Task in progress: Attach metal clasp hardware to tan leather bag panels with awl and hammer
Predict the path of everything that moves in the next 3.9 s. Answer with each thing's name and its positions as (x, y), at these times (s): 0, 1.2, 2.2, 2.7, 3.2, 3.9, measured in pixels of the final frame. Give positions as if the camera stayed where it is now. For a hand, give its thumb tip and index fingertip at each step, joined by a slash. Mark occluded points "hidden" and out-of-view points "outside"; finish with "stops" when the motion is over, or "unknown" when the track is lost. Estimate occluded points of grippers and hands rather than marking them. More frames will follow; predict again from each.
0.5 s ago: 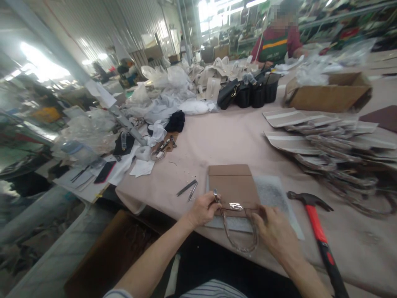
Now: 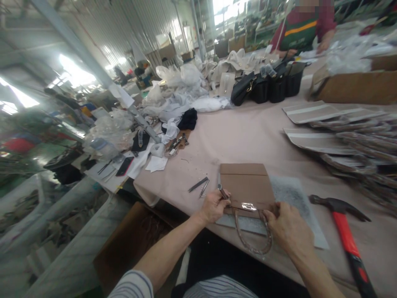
silver pronged punch with crosspiece: (223, 194) (245, 187) (242, 182) (239, 182) (240, 182) (242, 185)
left hand: (228, 201)/(230, 199) (256, 195)/(259, 196) (251, 186)/(253, 190) (249, 188)/(250, 191) (251, 189)/(251, 192) (251, 194)/(253, 194)
right hand: (268, 208)/(275, 210) (263, 214)/(262, 217) (261, 217)/(255, 208) (257, 211)/(252, 205) (255, 216)/(250, 212) (255, 214)/(254, 222)

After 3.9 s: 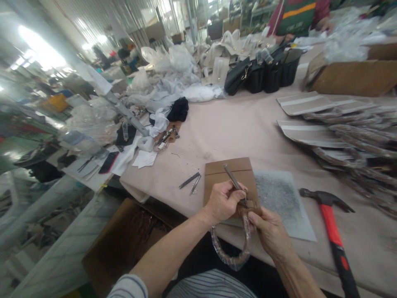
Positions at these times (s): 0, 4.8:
silver pronged punch with crosspiece: (235, 182) (162, 167)
left hand: (244, 192)/(246, 191) (169, 171)/(168, 170)
right hand: (248, 212)/(246, 219) (249, 214)/(244, 201)

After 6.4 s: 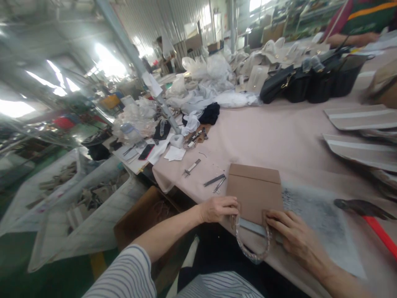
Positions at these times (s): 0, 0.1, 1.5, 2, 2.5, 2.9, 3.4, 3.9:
dark flat steel punch: (214, 180) (214, 180) (227, 184) (237, 191) (238, 194) (240, 195) stops
left hand: (230, 213)/(238, 218) (228, 205)/(236, 206) (235, 191)/(230, 183) (245, 199)/(240, 193) (247, 199)/(242, 195) (249, 200)/(244, 197) stops
right hand: (283, 228)/(265, 221) (281, 224)/(267, 214) (271, 254)/(268, 259) (275, 252)/(275, 258) (261, 240)/(260, 254) stops

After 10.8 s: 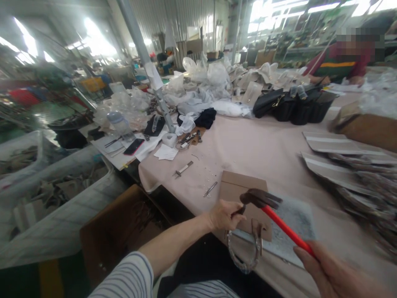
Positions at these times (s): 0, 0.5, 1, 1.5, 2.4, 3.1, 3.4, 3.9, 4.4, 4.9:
claw hammer with red and black handle: hidden hidden (322, 249) (296, 225) (299, 231) stops
dark flat steel punch: (239, 212) (242, 209) (241, 209) (240, 209) (237, 214) (237, 208) (239, 208) (243, 208) (243, 203) (241, 204)
left hand: (245, 217)/(241, 215) (244, 217)/(240, 215) (245, 217)/(242, 214) (245, 216)/(244, 213) (242, 218)/(242, 215) (243, 211)/(242, 213) (245, 212)/(244, 213) (249, 213)/(247, 215) (247, 209)/(245, 208) (247, 209)/(245, 209)

